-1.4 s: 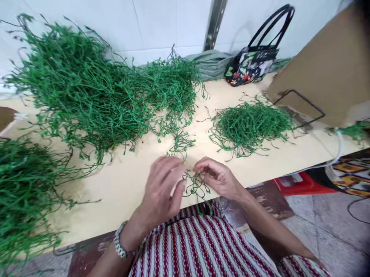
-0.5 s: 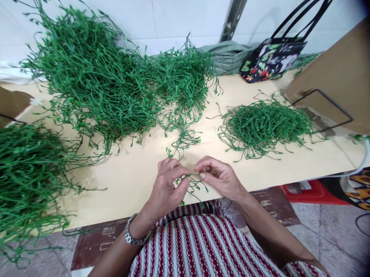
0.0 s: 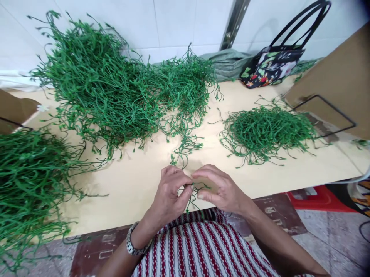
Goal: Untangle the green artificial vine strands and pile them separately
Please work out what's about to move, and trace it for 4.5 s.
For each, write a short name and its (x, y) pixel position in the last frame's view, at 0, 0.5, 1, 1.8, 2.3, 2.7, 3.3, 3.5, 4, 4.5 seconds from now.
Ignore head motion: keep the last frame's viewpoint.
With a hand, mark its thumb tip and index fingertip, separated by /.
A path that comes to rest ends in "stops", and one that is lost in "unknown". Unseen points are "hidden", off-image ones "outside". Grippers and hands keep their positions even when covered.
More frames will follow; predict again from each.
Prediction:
small bunch of green vine strands: (194, 190) (192, 194) (192, 192) (191, 195) (190, 189) (192, 180) (194, 178) (196, 177) (195, 178) (196, 182)
left hand: (192, 184)/(195, 188) (188, 190)/(196, 197) (185, 194)/(189, 198) (186, 200)/(186, 203) (183, 178)/(188, 183) (185, 172)/(187, 172) (186, 174)/(191, 172) (186, 173)/(190, 169) (190, 175)/(195, 170) (192, 176)/(201, 174)
right hand: (196, 193)/(191, 178) (198, 191)/(189, 186) (198, 190)/(188, 180) (198, 189)/(198, 199) (205, 177)/(201, 183) (204, 175)/(202, 165) (202, 180)/(198, 175) (215, 181)/(213, 170) (201, 174)/(196, 176) (197, 178)/(193, 175)

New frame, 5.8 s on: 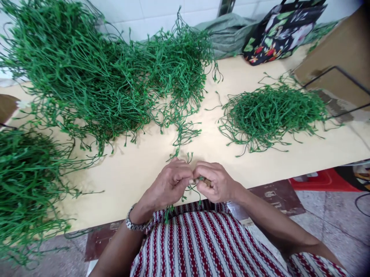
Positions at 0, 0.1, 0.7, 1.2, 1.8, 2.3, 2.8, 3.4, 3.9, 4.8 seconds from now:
small bunch of green vine strands: (193, 185) (191, 186) (190, 184) (197, 183) (196, 187) (198, 192) (198, 193) (196, 184) (200, 180) (197, 185)
left hand: (195, 176)/(187, 191) (196, 179)/(187, 193) (187, 171)/(191, 168) (194, 172)/(195, 171) (192, 175)/(190, 186) (201, 184)/(192, 195) (201, 189)/(197, 196) (200, 177)/(194, 186) (195, 176)/(199, 180) (188, 179)/(189, 190)
right hand: (203, 180)/(199, 185) (204, 176)/(200, 181) (240, 154)/(240, 154) (194, 177)/(195, 179) (197, 180)/(197, 182) (198, 186)/(202, 191) (200, 188)/(201, 192) (212, 168)/(210, 176) (199, 166)/(197, 167) (197, 185)/(207, 186)

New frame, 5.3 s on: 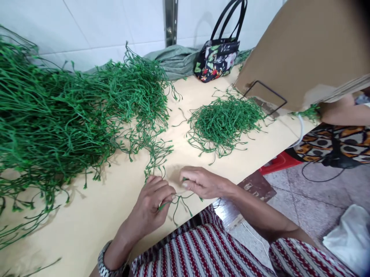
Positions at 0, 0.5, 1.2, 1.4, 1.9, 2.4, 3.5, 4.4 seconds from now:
small bunch of green vine strands: (180, 198) (177, 190) (175, 190) (176, 189) (180, 188) (178, 188) (192, 205) (186, 199)
left hand: (168, 195)/(172, 202) (168, 191)/(171, 192) (167, 193)/(170, 195) (166, 194)/(171, 195) (168, 194)/(173, 192) (170, 193)/(175, 192) (169, 194)/(174, 195) (170, 198)/(177, 198)
right hand: (180, 186)/(185, 189) (187, 168)/(185, 171) (176, 191)/(178, 189) (176, 188)/(182, 193) (179, 187)/(178, 189) (177, 188)/(176, 187) (183, 209)/(180, 203) (181, 200)/(180, 199)

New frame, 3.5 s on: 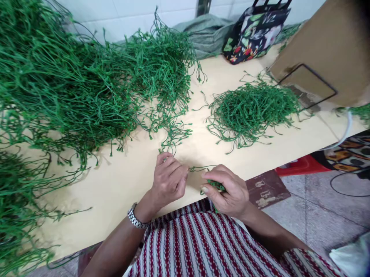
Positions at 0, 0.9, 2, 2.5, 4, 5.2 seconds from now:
small bunch of green vine strands: (209, 183) (202, 178) (193, 178) (192, 179) hidden hidden
small bunch of green vine strands: (175, 135) (175, 135) (175, 135) (175, 135) (175, 135) (172, 160)
left hand: (185, 171)/(190, 172) (187, 174)/(194, 176) (186, 176)/(187, 183) (181, 176)/(181, 187) (181, 181)/(192, 182) (161, 171)/(163, 173)
right hand: (202, 185)/(200, 178) (197, 178)/(196, 177) (194, 176)/(199, 179) (196, 177)/(196, 182) (259, 89)/(254, 85) (191, 162)/(184, 162)

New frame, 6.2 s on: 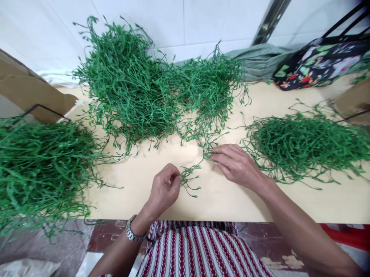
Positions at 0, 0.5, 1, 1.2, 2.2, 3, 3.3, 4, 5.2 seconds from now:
small bunch of green vine strands: (191, 173) (199, 172) (198, 172) (198, 173) (198, 172) (192, 167) (185, 171) (189, 170) (183, 160)
left hand: (177, 177)/(179, 182) (186, 176)/(190, 177) (187, 173)/(190, 176) (189, 172)/(191, 176) (188, 171)/(192, 173) (180, 170)/(186, 169) (178, 168)/(180, 169) (186, 169)/(183, 170) (165, 153)/(159, 157)
right hand: (220, 161)/(212, 160) (214, 164)/(206, 162) (206, 168)/(197, 165) (207, 168)/(201, 169) (207, 167)/(201, 164) (211, 153)/(202, 148) (192, 167)/(191, 165) (193, 164)/(190, 164) (203, 160)/(200, 162)

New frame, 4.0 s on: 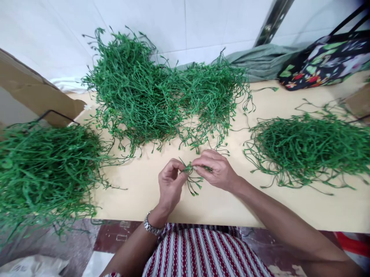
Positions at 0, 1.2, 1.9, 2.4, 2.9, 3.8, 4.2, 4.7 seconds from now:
small bunch of green vine strands: (191, 172) (184, 163) (182, 161) (184, 162) (184, 171) (189, 171) (186, 168) (190, 173)
left hand: (188, 171)/(185, 172) (167, 155)/(162, 159) (164, 155)/(159, 159) (173, 160)/(166, 159) (181, 172)/(177, 168) (178, 179)/(183, 182) (177, 173)/(181, 176) (182, 176)/(186, 181)
right hand: (195, 166)/(192, 167) (205, 163)/(202, 164) (200, 170)/(199, 172) (199, 167)/(193, 166) (200, 165)/(198, 167) (203, 162)/(201, 164) (204, 162)/(201, 164) (202, 165)/(200, 165)

